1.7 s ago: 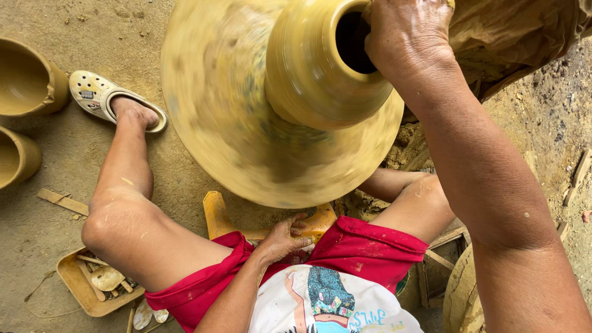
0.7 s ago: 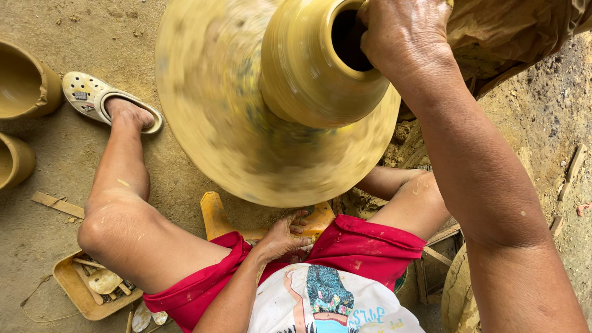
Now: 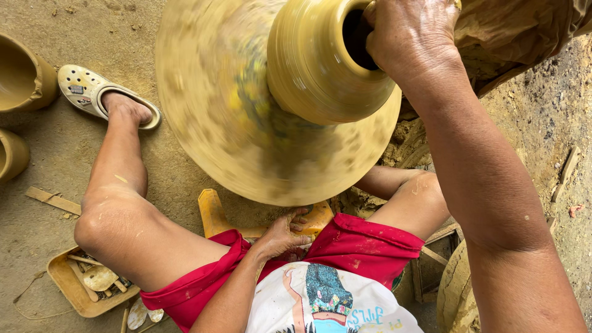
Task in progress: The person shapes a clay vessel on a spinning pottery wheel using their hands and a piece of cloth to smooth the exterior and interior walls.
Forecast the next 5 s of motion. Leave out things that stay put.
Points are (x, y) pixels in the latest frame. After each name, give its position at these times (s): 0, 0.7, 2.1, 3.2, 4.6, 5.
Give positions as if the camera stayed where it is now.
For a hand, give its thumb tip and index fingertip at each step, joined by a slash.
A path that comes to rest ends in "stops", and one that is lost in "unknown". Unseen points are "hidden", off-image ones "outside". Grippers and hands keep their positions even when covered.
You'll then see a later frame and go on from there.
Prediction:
right hand: (371, 35)/(376, 12) (373, 40)/(376, 15) (385, 28)/(393, 5) (383, 20)/(393, 1) (378, 17)/(389, 2) (382, 25)/(394, 2)

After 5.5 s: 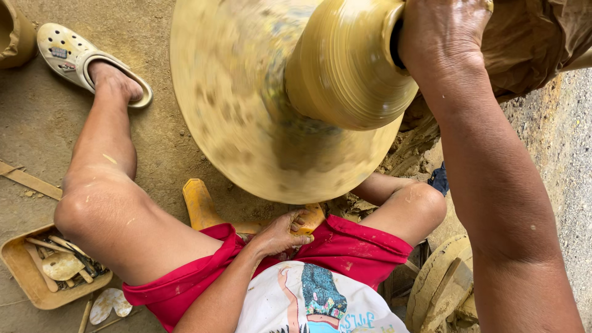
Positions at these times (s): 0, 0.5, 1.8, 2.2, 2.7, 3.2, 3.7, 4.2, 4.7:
wet clay vase: (350, 63) (342, 54) (347, 59) (349, 60) (352, 58) (353, 61) (364, 62) (366, 63) (369, 62)
left hand: (312, 241)/(305, 211) (304, 223)/(301, 199) (302, 229)/(295, 213) (303, 228)/(297, 213) (302, 227)/(296, 212) (305, 226)/(299, 210) (315, 227)/(308, 211) stops
right hand: (423, 23)/(429, 7) (402, 29)/(409, 12) (395, 35)/(401, 22) (392, 33)/(399, 20) (389, 35)/(396, 25) (410, 31)/(410, 20) (433, 25)/(437, 10) (438, 34)/(442, 5) (433, 34)/(444, 4)

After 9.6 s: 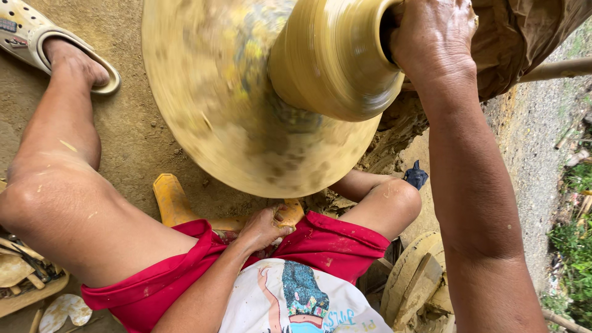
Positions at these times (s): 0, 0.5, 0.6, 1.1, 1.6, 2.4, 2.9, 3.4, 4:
left hand: (291, 232)/(283, 207) (290, 232)/(282, 208) (289, 232)/(281, 209) (289, 231)/(281, 207) (287, 232)/(280, 207) (288, 231)/(281, 208) (288, 230)/(281, 207) (287, 231)/(281, 207) (231, 122)/(212, 99)
right hand: (401, 28)/(410, 0) (397, 30)/(397, 1) (396, 32)/(397, 0) (388, 34)/(399, 11) (390, 27)/(398, 12) (382, 30)/(393, 11) unknown

